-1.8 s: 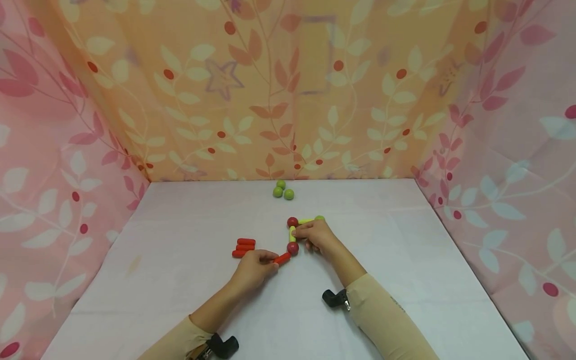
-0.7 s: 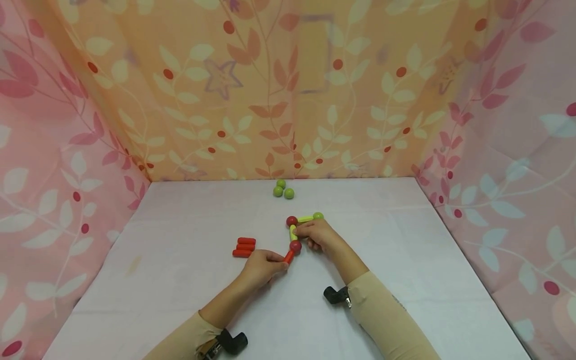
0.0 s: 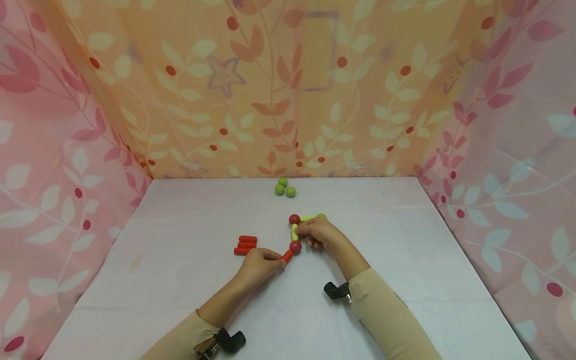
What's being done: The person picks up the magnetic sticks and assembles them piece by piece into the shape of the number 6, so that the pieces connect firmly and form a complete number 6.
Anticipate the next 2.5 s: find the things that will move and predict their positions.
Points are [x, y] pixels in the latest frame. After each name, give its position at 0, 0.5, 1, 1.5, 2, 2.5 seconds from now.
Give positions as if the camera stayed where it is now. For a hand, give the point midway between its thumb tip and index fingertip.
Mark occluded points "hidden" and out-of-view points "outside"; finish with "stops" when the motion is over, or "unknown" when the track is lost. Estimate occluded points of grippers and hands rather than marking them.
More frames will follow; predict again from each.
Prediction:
right hand: [294, 233] [293, 232] [293, 231] [291, 232] [294, 235] [297, 191]

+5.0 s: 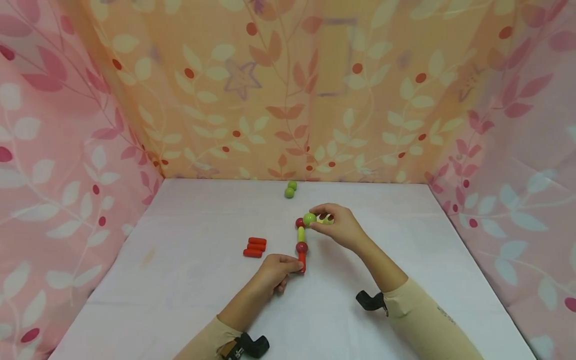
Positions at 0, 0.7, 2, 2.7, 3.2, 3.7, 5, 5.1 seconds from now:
red magnetic stick: [302, 261] [304, 256] [306, 249] [306, 247] [300, 246] stops
green magnetic ball: [309, 219] [314, 256] [308, 265] [307, 262] [307, 261] [304, 261] [296, 259] [296, 258]
yellow-green stick and ball assembly: [305, 230] [309, 225] [311, 219] stops
left hand: [301, 267] [303, 261] [305, 255] [303, 254] [299, 264] [302, 266] [296, 260] [296, 261]
right hand: [308, 220] [313, 258] [308, 266] [307, 264] [307, 263] [305, 263] [257, 227] [256, 231]

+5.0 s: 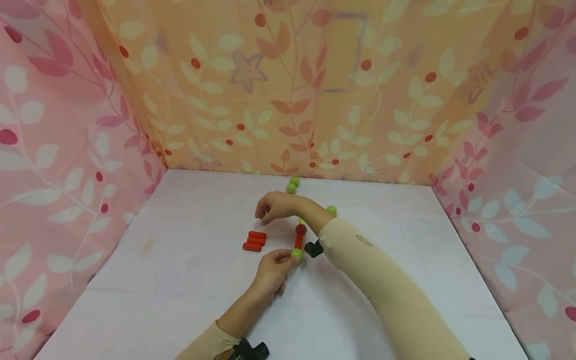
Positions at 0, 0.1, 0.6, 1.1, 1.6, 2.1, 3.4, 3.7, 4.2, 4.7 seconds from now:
red magnetic stick: [257, 235] [257, 235] [257, 236] [256, 234] [261, 223] [288, 211] [321, 230] [318, 232] stops
right hand: [259, 222] [257, 226] [254, 236] [255, 235] [260, 225] [286, 214] [318, 233] [315, 234] stops

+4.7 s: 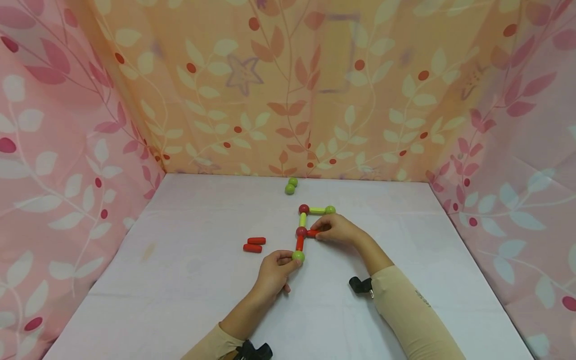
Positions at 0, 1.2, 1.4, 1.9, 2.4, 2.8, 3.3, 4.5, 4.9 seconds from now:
red magnetic stick: [256, 240] [256, 240] [256, 240] [256, 240] [256, 241] [255, 240] [257, 230] [314, 237] [317, 250]
right hand: [313, 236] [276, 224] [264, 225] [255, 238] [256, 242] [257, 242] [260, 232] [315, 241] [319, 253]

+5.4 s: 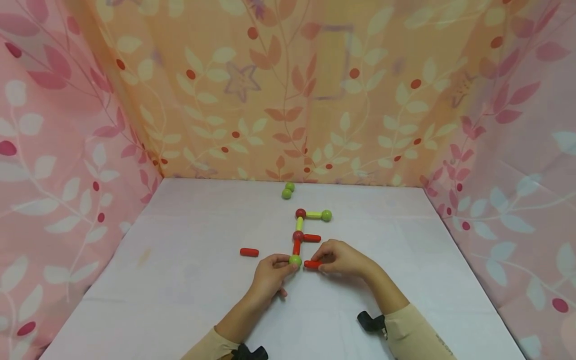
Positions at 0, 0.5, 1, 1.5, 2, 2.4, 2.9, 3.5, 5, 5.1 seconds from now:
red magnetic stick: [313, 264] [311, 265] [311, 265] [311, 265] [311, 266] [312, 267] [311, 268] [303, 270] stops
left hand: [294, 264] [295, 264] [292, 254] [303, 234] [311, 240] [311, 241] [309, 241] [302, 242] stops
right hand: [315, 267] [312, 268] [313, 268] [313, 269] [313, 269] [313, 269] [313, 267] [307, 200] [286, 198] [286, 199]

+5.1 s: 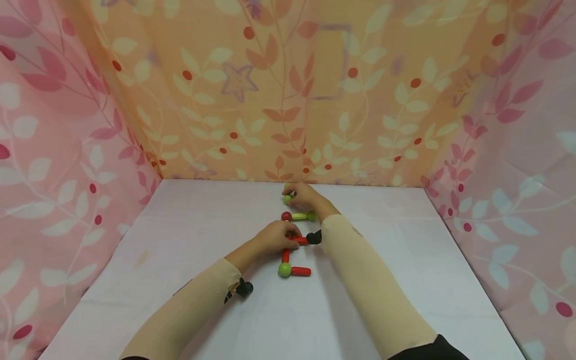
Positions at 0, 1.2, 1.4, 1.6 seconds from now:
green magnetic ball: [287, 200] [317, 221] [319, 232] [318, 239]
right hand: [285, 200] [315, 222] [316, 232] [316, 238]

